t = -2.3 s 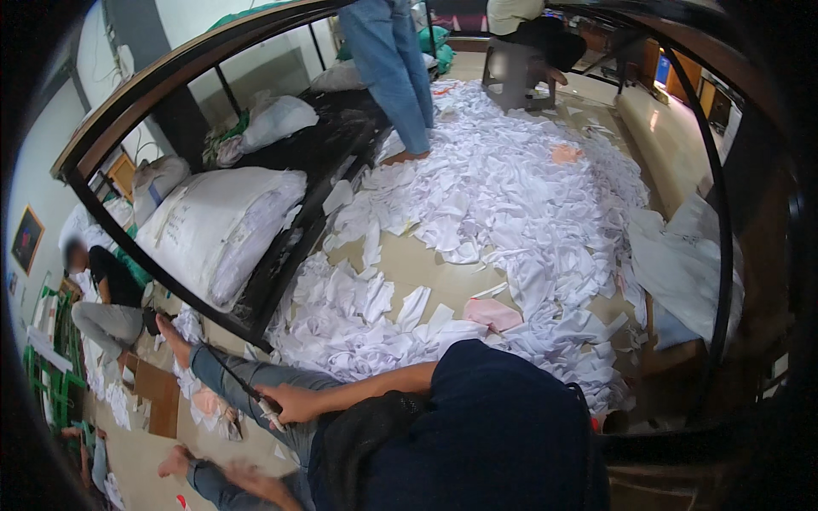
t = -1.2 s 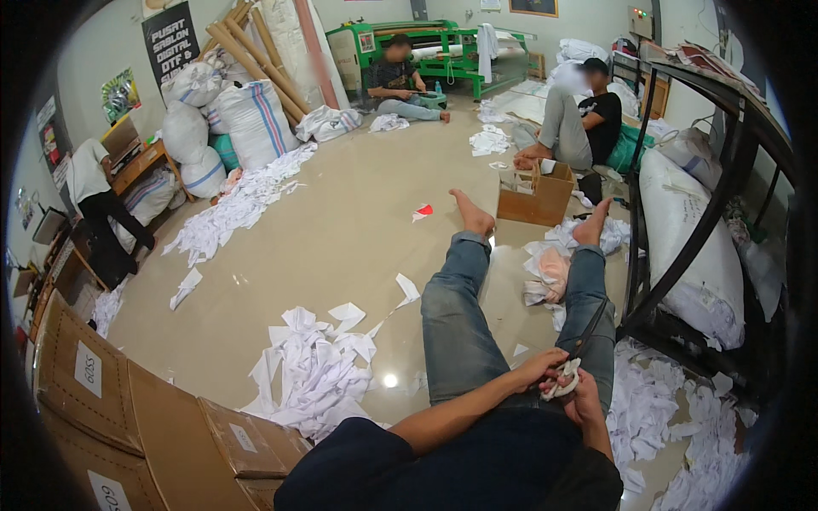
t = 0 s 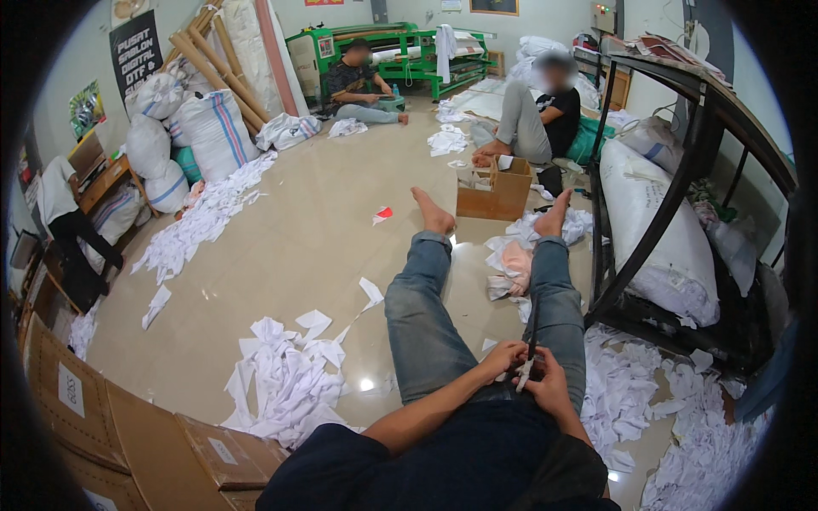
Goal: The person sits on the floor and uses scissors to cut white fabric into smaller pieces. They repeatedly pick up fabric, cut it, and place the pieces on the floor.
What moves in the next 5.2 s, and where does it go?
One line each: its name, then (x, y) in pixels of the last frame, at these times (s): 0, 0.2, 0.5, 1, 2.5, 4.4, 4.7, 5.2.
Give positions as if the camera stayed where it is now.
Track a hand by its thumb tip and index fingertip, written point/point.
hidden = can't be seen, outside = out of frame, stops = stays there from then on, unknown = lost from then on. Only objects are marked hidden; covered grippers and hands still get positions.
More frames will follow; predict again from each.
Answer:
large scissors with white wrapped handles: (532, 347) (548, 344) (543, 345) (536, 345) (522, 349) (519, 305) (484, 226) (410, 201)
left hand: (526, 344)/(530, 354) (530, 342)/(534, 355) (529, 339)/(534, 353) (528, 339)/(528, 353) (515, 336)/(522, 350) (517, 307)/(520, 302) (439, 232)/(435, 232) (278, 379)/(258, 378)
right hand: (516, 381)/(527, 351) (525, 372)/(540, 346) (524, 373)/(538, 349) (522, 376)/(535, 346) (513, 386)/(528, 353) (517, 322)/(514, 311) (506, 263)/(487, 261) (423, 215)/(414, 224)

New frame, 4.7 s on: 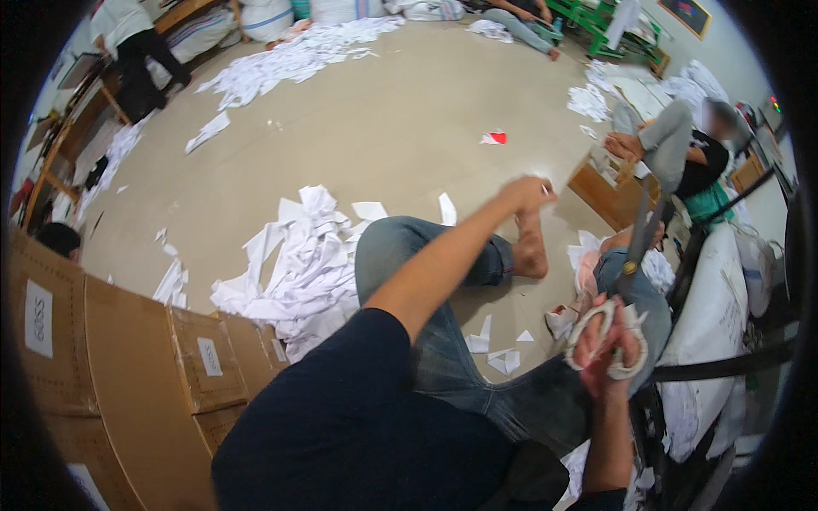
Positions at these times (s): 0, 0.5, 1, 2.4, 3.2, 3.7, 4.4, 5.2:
large scissors with white wrapped handles: (629, 271) (575, 179) (552, 184) (497, 207) (508, 198) (509, 192) (533, 162) (511, 223)
white fabric piece: hidden (288, 247) (280, 186) (430, 172) (445, 172) (483, 233) (466, 173) (445, 188)
left hand: (560, 207)/(554, 200) (309, 256)/(288, 246) (286, 180)/(288, 193) (430, 197)/(425, 186) (420, 183)/(418, 178) (517, 196)/(515, 209) (402, 157)/(406, 149) (433, 201)/(414, 173)
right hand: (624, 334)/(603, 303) (583, 212)/(561, 205) (542, 191)/(541, 195) (502, 227)/(498, 227) (506, 217)/(504, 214) (492, 221)/(502, 204) (523, 185)/(531, 167) (518, 235)/(515, 243)

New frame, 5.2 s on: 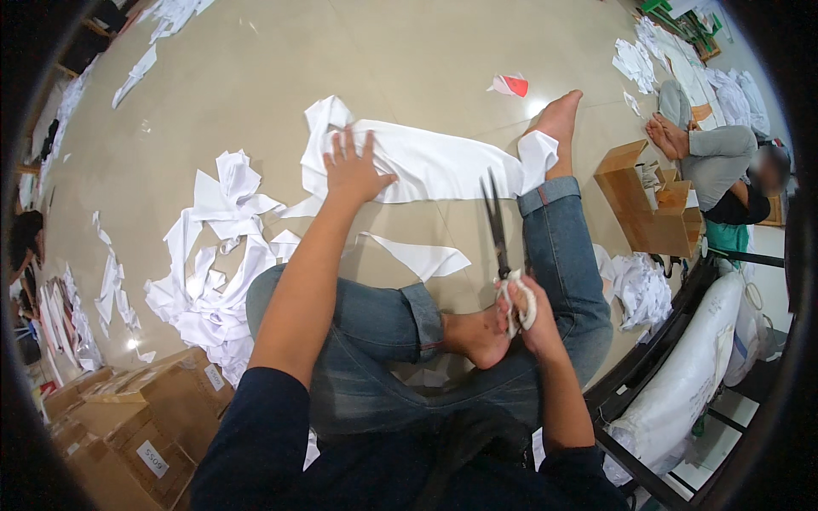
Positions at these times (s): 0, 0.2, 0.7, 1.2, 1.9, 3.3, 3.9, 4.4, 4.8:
large scissors with white wrapped handles: (502, 255) (484, 274) (454, 227) (449, 204) (470, 205) (459, 196) (456, 179) (451, 156) (471, 172)
white fabric piece: (415, 160) (418, 159) (403, 166) (396, 164) (386, 160) hidden (396, 148) (395, 153) (395, 156)
left hand: (394, 180)/(372, 132) (399, 188)/(388, 135) (395, 206)/(391, 140) unknown
right hand: (506, 284)/(499, 285) (490, 296)/(483, 300) (446, 253)/(450, 261) (436, 225)/(449, 236) (457, 233)/(472, 240) (453, 221)/(463, 234) (444, 200)/(460, 211) (439, 178)/(458, 187) (461, 193)/(472, 202)

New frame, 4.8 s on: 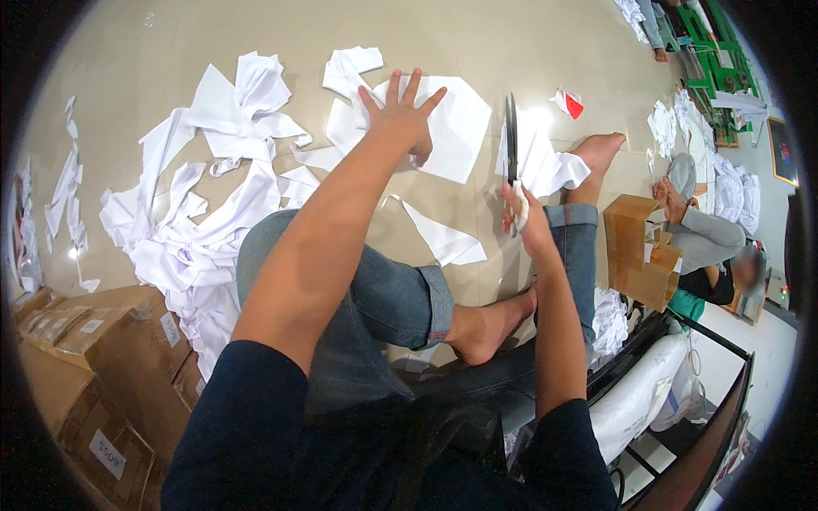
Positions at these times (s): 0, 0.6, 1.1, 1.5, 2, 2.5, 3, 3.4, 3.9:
large scissors with white wrapped handles: (513, 169) (473, 237) (470, 217) (467, 214) (474, 193) (482, 172) (485, 158) (480, 138) (474, 119)
white fabric piece: (445, 125) (442, 117) (440, 116) (439, 116) (438, 115) (431, 112) (429, 110) hidden hidden
right hand: (500, 187)/(500, 197) (464, 270)/(464, 273) (457, 243)/(457, 252) (453, 242)/(455, 249) (463, 218)/(469, 225) (477, 201)/(481, 204) (486, 183)/(487, 187) (480, 169)/(489, 171) (472, 152)/(485, 147)

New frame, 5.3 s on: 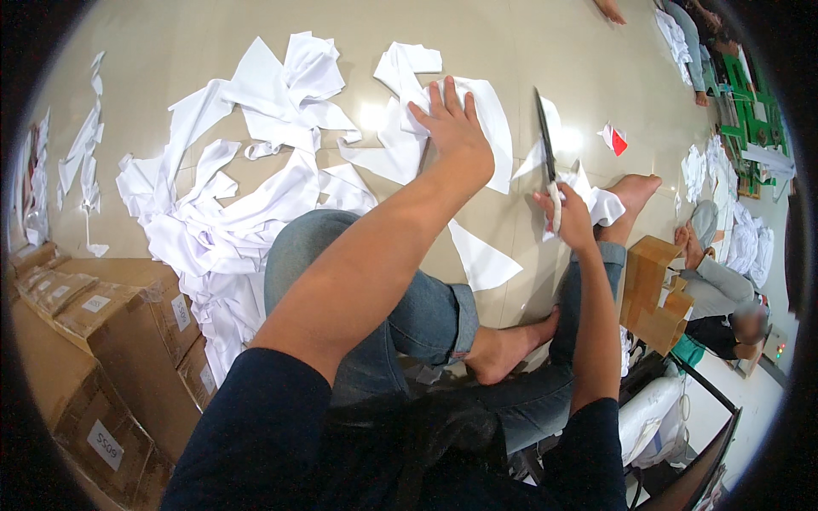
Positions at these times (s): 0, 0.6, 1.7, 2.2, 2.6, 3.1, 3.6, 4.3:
large scissors with white wrapped handles: (551, 169) (557, 276) (576, 278) (578, 281) (575, 277) (545, 261) (537, 247) (520, 290)
white fabric piece: (481, 123) (530, 209) (470, 84) (544, 221) (480, 85) (463, 101) (455, 105) (517, 157)
left hand: (469, 165)/(461, 92) (468, 186)/(508, 147) (496, 122)/(477, 77) (520, 237)/(545, 217) (485, 170)/(479, 116) (458, 200)/(450, 153) (461, 181)/(434, 153) (508, 175)/(514, 130)
right hand: (533, 196)/(546, 198) (552, 295)/(530, 303) (562, 295)/(544, 302) (565, 292)/(546, 301) (559, 289)/(540, 300) (533, 275)/(522, 286) (519, 276)/(524, 280) (511, 311)/(501, 316)

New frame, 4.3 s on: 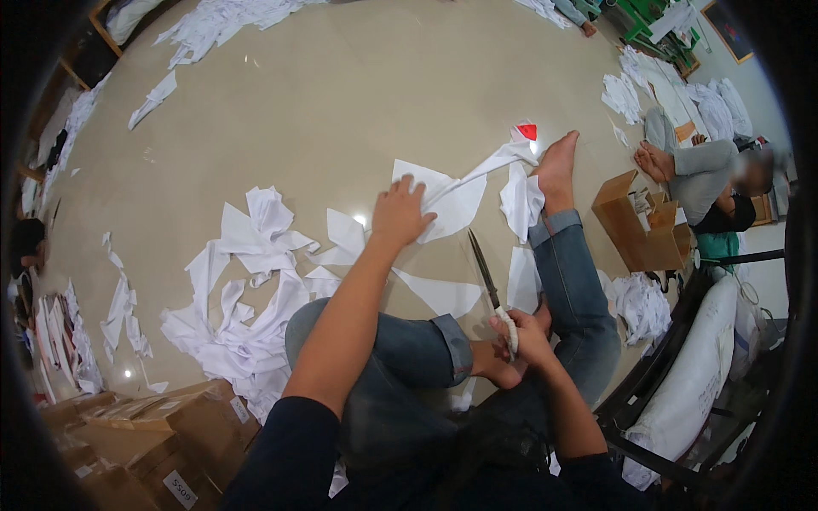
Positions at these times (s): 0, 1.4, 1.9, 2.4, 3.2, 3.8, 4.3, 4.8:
large scissors with white wrapped handles: (493, 296) (470, 246) (472, 227) (482, 217) (489, 274) (446, 258) (444, 252) (450, 236)
white fabric piece: (438, 201) (420, 203) (419, 200) (417, 198) (407, 187) (398, 187) stops
left hand: (436, 217)/(425, 183) (432, 243)/(410, 189) unknown
right hand: (491, 315)/(493, 325) (463, 271)/(471, 276) (470, 250)/(480, 254) (485, 240)/(495, 242) (487, 299)/(494, 303) (435, 282)/(447, 289) (433, 275)/(442, 283) (442, 263)/(456, 269)

